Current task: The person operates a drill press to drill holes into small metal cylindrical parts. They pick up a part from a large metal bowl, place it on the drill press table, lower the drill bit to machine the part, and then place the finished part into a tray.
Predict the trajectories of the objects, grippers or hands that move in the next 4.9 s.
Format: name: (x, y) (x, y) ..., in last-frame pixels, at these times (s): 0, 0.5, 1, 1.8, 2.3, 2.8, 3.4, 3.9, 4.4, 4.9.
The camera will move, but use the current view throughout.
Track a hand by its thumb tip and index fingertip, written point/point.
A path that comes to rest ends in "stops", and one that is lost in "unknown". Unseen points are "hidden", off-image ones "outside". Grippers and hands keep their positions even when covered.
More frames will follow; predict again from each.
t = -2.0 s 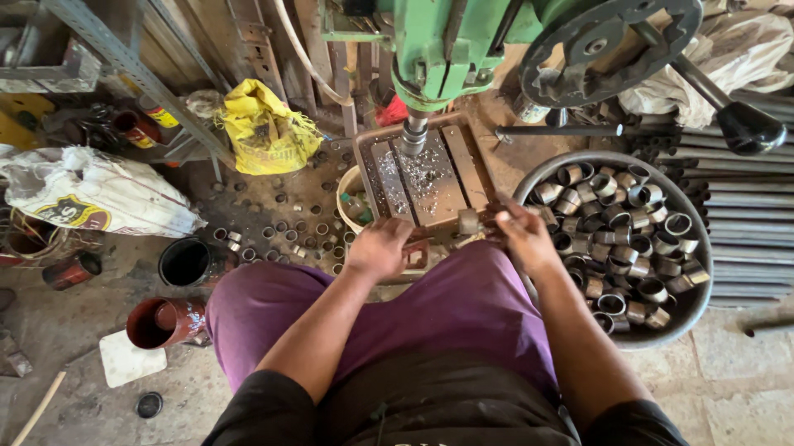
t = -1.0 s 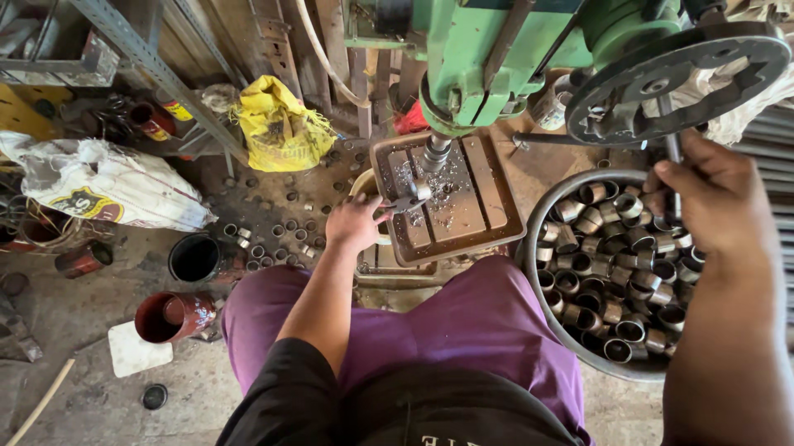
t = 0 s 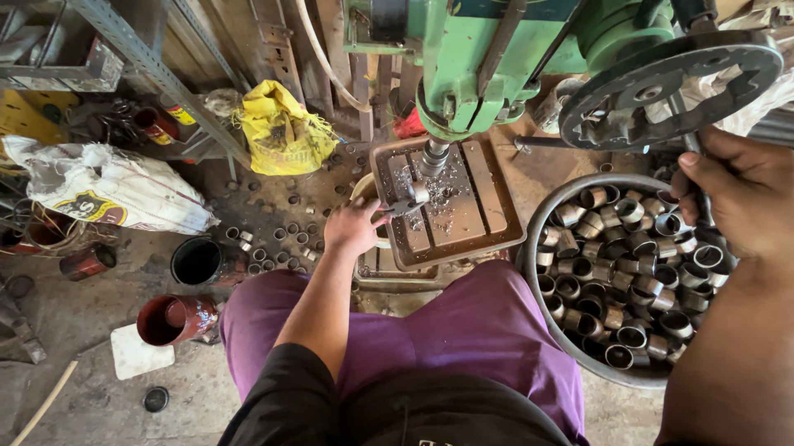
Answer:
drill press feed lever with black knobs: (690, 140) (668, 137) (645, 142) (632, 138) (617, 119) (668, 38) (659, 130) (721, 121) (658, 138) (690, 148)
right hand: (683, 155)/(672, 167) (662, 158)/(652, 159) (627, 163)/(631, 145) (613, 153)/(617, 139) (631, 110)/(611, 112) outside (642, 167)/(636, 154) (722, 141)/(706, 132) (644, 172)/(643, 144) (750, 179)/(725, 143)

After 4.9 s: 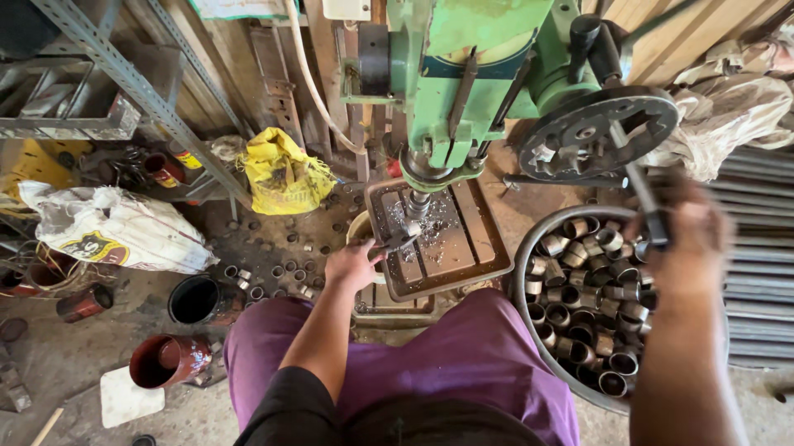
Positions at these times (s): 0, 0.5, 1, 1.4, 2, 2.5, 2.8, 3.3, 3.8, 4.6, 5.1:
red-handled pliers: (391, 245) (387, 240) (311, 253) (308, 252) (461, 315) (470, 306) (468, 312) (464, 308) (404, 262) (385, 240) (386, 241)
drill press feed lever with black knobs: (635, 180) (646, 185) (668, 161) (668, 161) (668, 161) (668, 161) (668, 161) (668, 161) (668, 161) (636, 161) (598, 170)
short metal sleeve: (413, 229) (410, 222) (326, 235) hidden hidden hidden hidden hidden hidden hidden hidden
short metal sleeve: hidden hidden hidden (592, 332) (543, 298) (528, 318) (515, 325) (509, 313) (430, 248) (409, 223) (410, 226)
left hand: (379, 258)/(376, 238) (372, 262)/(372, 234) (311, 266)/(293, 260) (305, 279)/(301, 267) (432, 337)/(442, 327) (443, 315)/(454, 306) (439, 318)/(451, 308) (444, 319)/(446, 314) (394, 272)/(388, 254) (381, 248)/(371, 240) (381, 249)/(372, 239)
right hand: (689, 205)/(668, 175) (712, 262)/outside (593, 355)/(577, 334) (579, 336)/(582, 327) (557, 318)/(553, 279) (541, 318)/(511, 266) (522, 328)/(488, 276) (509, 316)/(495, 268) (584, 257)/(620, 235) (660, 182)/(643, 156) (601, 195)/(601, 169)

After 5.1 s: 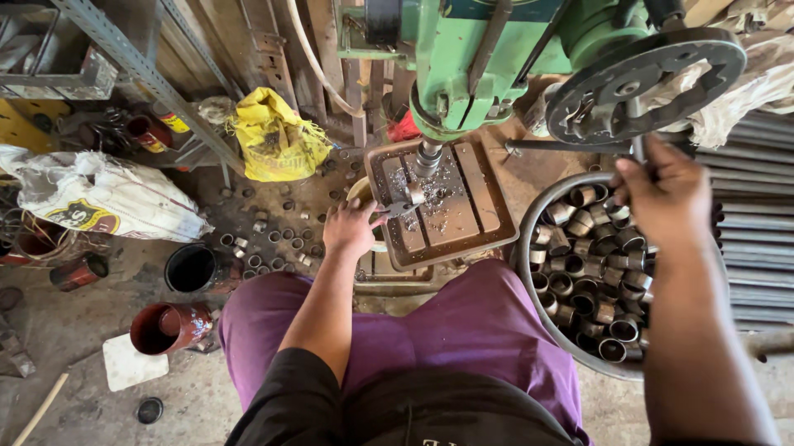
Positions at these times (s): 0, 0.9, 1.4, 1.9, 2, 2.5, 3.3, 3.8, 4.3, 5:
red-handled pliers: (390, 211) (389, 212) (389, 211) (390, 212) (390, 211) (389, 212) (394, 213) (392, 217) (392, 224) (419, 241)
drill press feed lever with black knobs: (636, 134) (648, 132) (626, 135) (626, 134) (626, 132) (621, 132) (615, 126) (638, 150) (725, 100) (751, 105)
short metal sleeve: (414, 195) (414, 195) (414, 194) (415, 195) (415, 194) (414, 194) (417, 197) (413, 198) (422, 205) (454, 227)
left hand: (384, 219)/(375, 208) (384, 220)/(372, 210) (383, 220)/(375, 210) (382, 220)/(375, 208) (383, 220)/(375, 208) (384, 220)/(373, 212) (380, 223)/(376, 213) (388, 224)/(373, 213) (374, 235)/(375, 219) (400, 246)/(398, 225)
right hand: (626, 163)/(627, 134) (632, 158)/(627, 140) (607, 153)/(605, 148) (607, 153)/(607, 143) (607, 153)/(608, 142) (604, 152)/(608, 136) (611, 142)/(598, 155) (634, 125)/(638, 128) (709, 110)/(729, 113) (609, 258)/(627, 244)

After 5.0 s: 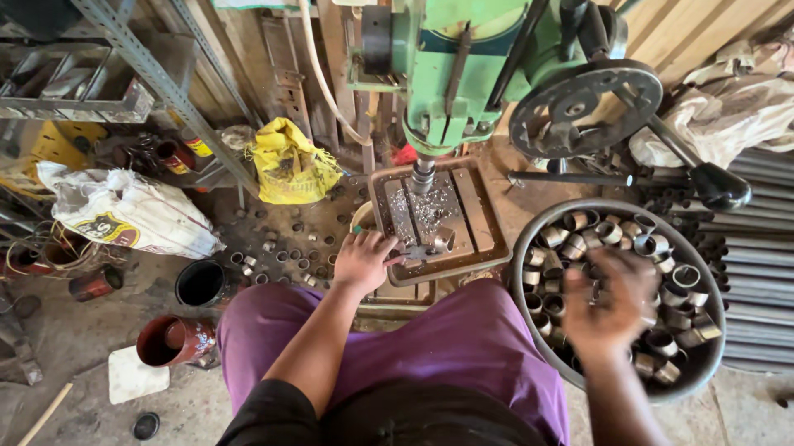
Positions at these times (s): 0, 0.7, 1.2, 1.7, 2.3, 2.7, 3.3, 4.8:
red-handled pliers: (413, 254) (427, 271) (423, 259) (415, 254) (403, 250) (408, 249) (458, 289) (385, 230)
short metal sleeve: (443, 239) (472, 267) (501, 240) (477, 176) stops
short metal sleeve: hidden hidden hidden hidden hidden hidden (527, 291) (407, 214)
left hand: (396, 258)/(394, 239) (417, 277)/(413, 259) (407, 270)/(404, 264) (395, 266)/(395, 267) (389, 272)/(396, 259) (393, 275)/(399, 261) (423, 309)/(439, 287) (379, 240)/(369, 233)
right hand: (579, 267)/(594, 254) (468, 275)/(484, 250) (485, 239)/(496, 240) (484, 176)/(508, 162) (631, 310)/(638, 308) (586, 319)/(608, 303) (535, 288)/(521, 275) (690, 176)/(692, 156)

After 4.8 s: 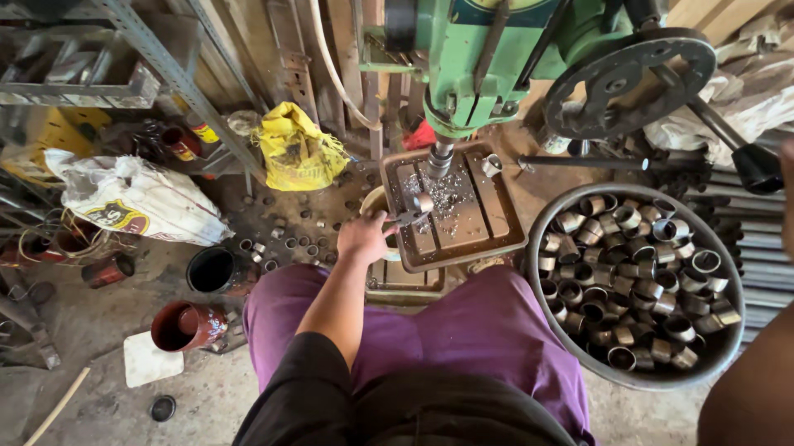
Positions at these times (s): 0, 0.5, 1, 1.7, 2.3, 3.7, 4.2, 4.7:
drill press feed lever with black knobs: (710, 120) (662, 131) (665, 127) (654, 129) (632, 140) (623, 138) (618, 138) (693, 42)
right hand: (729, 163)/(731, 142) (668, 164)/(666, 143) (666, 157)/(660, 148) (643, 160)/(644, 146) (618, 161)/(627, 147) (615, 157)/(610, 164) (611, 156)/(604, 166) (746, 16)/outside

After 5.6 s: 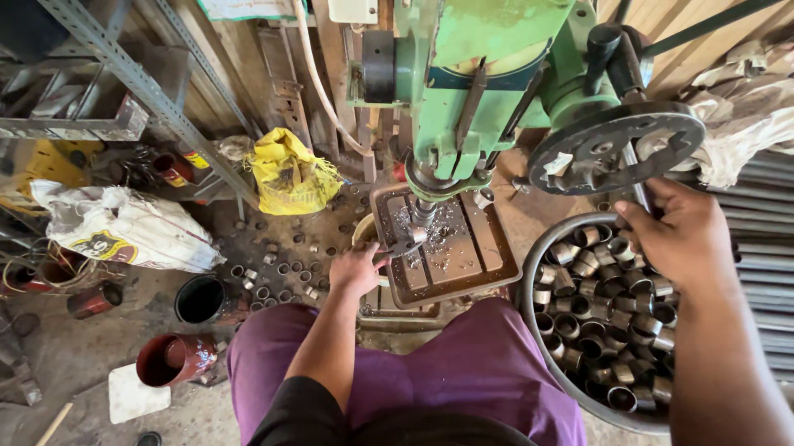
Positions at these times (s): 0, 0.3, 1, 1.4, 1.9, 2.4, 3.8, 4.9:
red-handled pliers: (396, 250) (398, 249) (399, 248) (386, 243) (338, 245) (303, 244) (457, 294) (397, 246)
drill press feed lever with black knobs: (634, 173) (631, 173) (686, 190) (760, 167) (739, 145) (739, 145) (739, 145) (686, 165)
short metal sleeve: (418, 233) (419, 232) (419, 230) (409, 226) (357, 224) hidden hidden hidden
short metal sleeve: hidden hidden hidden hidden hidden (661, 327) (495, 275) (420, 228)
left hand: (388, 258)/(378, 250) (387, 259)/(378, 251) (381, 259)/(375, 243) (376, 260)/(369, 242) (325, 271)/(323, 254) (315, 266)/(311, 257) (433, 329)/(450, 317) (392, 253)/(383, 238)
right hand: (620, 205)/(620, 191) (622, 198)/(630, 176) (704, 206)/(748, 183) (746, 249)/outside (657, 333)/(667, 329) (653, 328)/(669, 312) (495, 296)/(500, 288) (701, 180)/(689, 154)

